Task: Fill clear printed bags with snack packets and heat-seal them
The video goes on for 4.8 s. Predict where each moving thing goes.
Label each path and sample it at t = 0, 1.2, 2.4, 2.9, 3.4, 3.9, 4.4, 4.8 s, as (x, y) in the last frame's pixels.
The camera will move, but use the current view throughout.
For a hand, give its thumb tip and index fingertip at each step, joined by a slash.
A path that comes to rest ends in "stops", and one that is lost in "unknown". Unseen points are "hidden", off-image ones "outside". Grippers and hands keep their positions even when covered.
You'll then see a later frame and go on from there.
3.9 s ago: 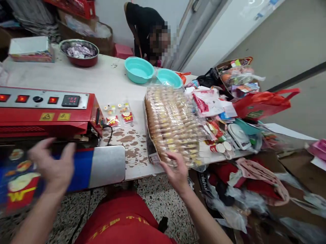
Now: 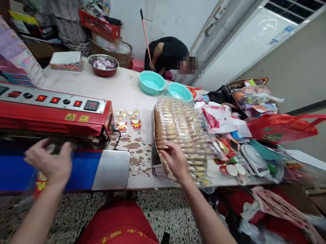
clear bag with red fries-shaped snack: (42, 179) outside hidden hidden hidden hidden hidden hidden
clear bag with red fries-shaped snack: hidden (70, 195) outside outside hidden hidden hidden hidden
clear bag with red fries-shaped snack: hidden hidden hidden (77, 183) (65, 170) (7, 176) outside outside
clear bag with red fries-shaped snack: hidden hidden hidden hidden hidden (182, 169) (125, 174) (95, 174)
left hand: (90, 143)/(76, 136) (107, 143)/(106, 145) (164, 136)/(159, 134) (105, 141)/(104, 144) (65, 144)/(52, 143) (171, 164)/(171, 159) (129, 139)/(127, 137) (99, 145)/(96, 145)
right hand: (159, 150)/(161, 144) (118, 145)/(123, 141) (181, 138)/(182, 139) (116, 143)/(121, 140) (122, 148)/(125, 144) (184, 172)/(185, 163) (142, 141)/(145, 139) (110, 140)/(116, 138)

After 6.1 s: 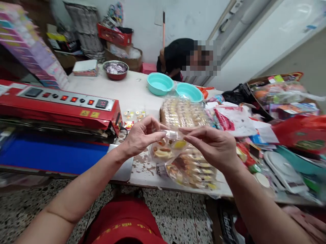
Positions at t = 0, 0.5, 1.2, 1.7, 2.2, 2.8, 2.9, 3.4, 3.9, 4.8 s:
clear bag with red fries-shaped snack: (167, 147) (108, 165) (66, 153) (66, 153) (66, 153) hidden hidden hidden hidden hidden
clear bag with red fries-shaped snack: hidden hidden (179, 173) (188, 171) (122, 167) (110, 166) (109, 168) (113, 169) (114, 165) (118, 164)
left hand: (165, 134)/(160, 132) (112, 137)/(110, 138) (143, 163)/(145, 155) (182, 161)/(175, 155) (127, 156)/(129, 146) (114, 157)/(117, 149) (113, 159)/(119, 150) (102, 172)/(110, 161) (82, 171)/(82, 166) (114, 176)/(117, 160)
right hand: (185, 138)/(186, 139) (120, 137)/(126, 137) (181, 187)/(185, 177) (202, 169)/(206, 170) (140, 142)/(145, 141) (141, 142)/(141, 141) (136, 145)/(136, 145) (131, 155)/(137, 155) (135, 152)/(140, 153) (135, 152)/(133, 153)

